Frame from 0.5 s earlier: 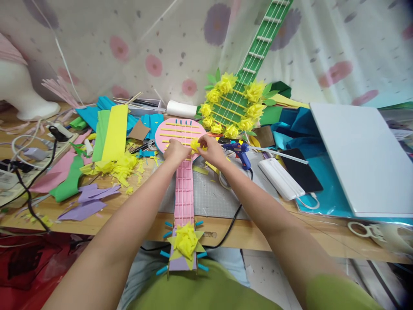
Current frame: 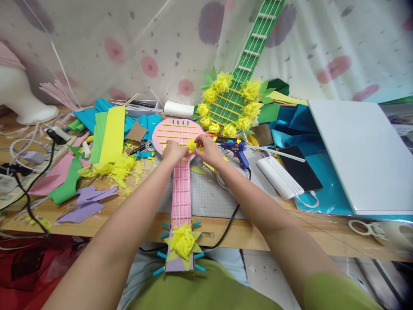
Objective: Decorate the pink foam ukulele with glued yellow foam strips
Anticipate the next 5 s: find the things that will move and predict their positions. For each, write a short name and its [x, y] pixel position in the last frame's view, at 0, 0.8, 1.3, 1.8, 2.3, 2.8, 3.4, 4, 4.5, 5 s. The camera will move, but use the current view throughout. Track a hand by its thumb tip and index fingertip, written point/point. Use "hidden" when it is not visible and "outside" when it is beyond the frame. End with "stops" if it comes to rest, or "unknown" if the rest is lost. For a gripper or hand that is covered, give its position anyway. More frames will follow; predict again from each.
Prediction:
pink foam ukulele: [181, 171] [181, 170] [181, 170] [181, 170] [181, 171] [181, 169] [179, 171] [150, 162] [147, 156] [149, 157]
right hand: [197, 149]/[195, 145] [197, 149]/[195, 144] [197, 149]/[195, 145] [197, 149]/[195, 144] [199, 148]/[197, 144] [210, 156]/[208, 153] [215, 162]/[213, 159] [218, 160]/[216, 158] [227, 171]/[229, 174] [234, 159]/[244, 157]

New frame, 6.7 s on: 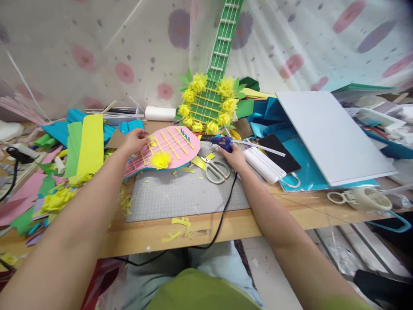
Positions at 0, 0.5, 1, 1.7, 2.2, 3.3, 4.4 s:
blue hot glue gun: [223, 142] [217, 133] [191, 153] [187, 154] [187, 154] [188, 154] [217, 149]
small yellow foam piece: [148, 138] [139, 148] [154, 150] [158, 150] [160, 151] [159, 150] [151, 147]
left hand: [149, 138]/[148, 135] [144, 143]/[144, 143] [156, 151]/[155, 151] [158, 151]/[157, 150] [159, 152]/[158, 151] [158, 151]/[157, 150] [152, 149]/[150, 148]
right hand: [218, 148]/[222, 147] [210, 136]/[211, 144] [188, 157]/[189, 158] [183, 158]/[184, 158] [183, 158]/[184, 156] [185, 158]/[187, 156] [204, 159]/[212, 159]

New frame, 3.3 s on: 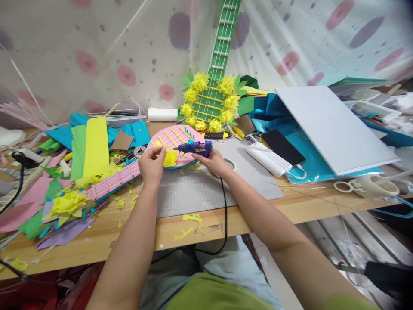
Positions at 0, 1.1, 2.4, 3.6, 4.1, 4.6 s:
blue hot glue gun: [197, 148] [226, 142] stops
small yellow foam piece: [165, 148] [158, 144] hidden [173, 151] stops
left hand: [165, 149]/[163, 148] [160, 146]/[157, 145] [150, 169]/[140, 144] [173, 153]/[176, 151] stops
right hand: [193, 154]/[193, 153] [211, 154]/[218, 154] [186, 148]/[189, 140] [185, 157]/[187, 151] [178, 160]/[182, 152] [176, 159]/[180, 153]

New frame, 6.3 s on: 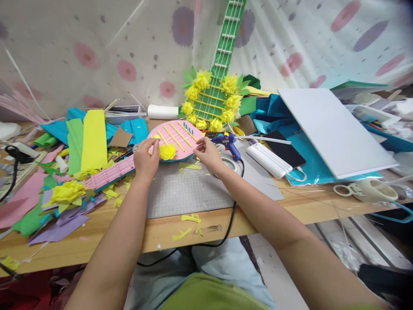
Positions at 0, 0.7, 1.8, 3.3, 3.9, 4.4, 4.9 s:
small yellow foam piece: [157, 137] hidden [158, 132] [199, 153] [198, 153] [167, 138] [164, 141]
small yellow foam piece: hidden hidden hidden [201, 154] [202, 157] [189, 149] [187, 149]
left hand: [157, 142]/[160, 141] [166, 149]/[163, 137] [157, 138]/[155, 135] [202, 154]/[194, 151] [198, 154]/[191, 151] [168, 140]/[161, 138] [164, 142]/[158, 141]
right hand: [195, 151]/[197, 145] [208, 154]/[205, 151] [211, 152]/[211, 154] [199, 152]/[204, 151] [201, 151]/[204, 151] [191, 149]/[191, 147] [197, 146]/[196, 143]

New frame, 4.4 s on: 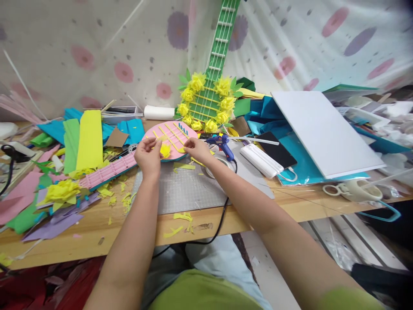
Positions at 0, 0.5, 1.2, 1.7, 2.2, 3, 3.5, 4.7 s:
blue hot glue gun: [221, 143] [221, 143] [220, 142] [211, 145] [210, 147] [208, 148] [207, 149] [222, 143]
small yellow foam piece: [161, 139] [158, 141] [166, 143] [180, 149] [182, 149] [182, 150] [182, 151] [189, 153]
left hand: [162, 140]/[156, 139] [158, 143]/[152, 142] [165, 146]/[161, 144] [178, 151]/[177, 149] [177, 150]/[176, 148] [178, 150]/[176, 148] [177, 150]/[175, 148] [185, 155]/[184, 143]
right hand: [186, 149]/[186, 148] [191, 146]/[191, 143] [214, 146]/[219, 147] [207, 150]/[209, 159] [204, 151]/[208, 158] [203, 153]/[207, 159] [203, 155]/[209, 161] [192, 154]/[187, 148]

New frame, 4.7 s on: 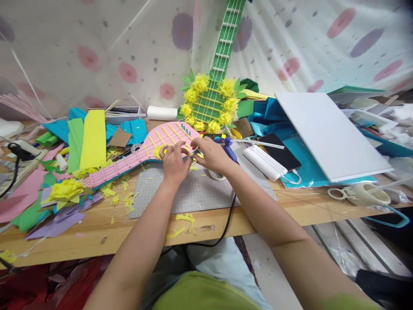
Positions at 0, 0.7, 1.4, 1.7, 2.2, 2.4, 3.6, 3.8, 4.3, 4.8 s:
small yellow foam piece: [192, 153] [189, 152] [172, 149] [168, 151] [169, 151] [169, 151] [169, 150] [169, 151] [167, 151] hidden
left hand: [187, 156]/[187, 143] [185, 153]/[185, 144] [177, 151]/[178, 152] [169, 149]/[170, 149] [168, 148]/[169, 148] [168, 149]/[169, 149] [167, 148]/[169, 148] [168, 148]/[170, 148] [159, 139]/[163, 136] [170, 140]/[172, 140]
right hand: [195, 155]/[190, 149] [191, 152]/[189, 153] [197, 148]/[195, 148] [185, 149]/[184, 148] [178, 149]/[178, 147] [177, 150]/[178, 149] [174, 148]/[177, 149] [176, 152]/[175, 148] [173, 151]/[173, 144] [198, 147]/[198, 145]

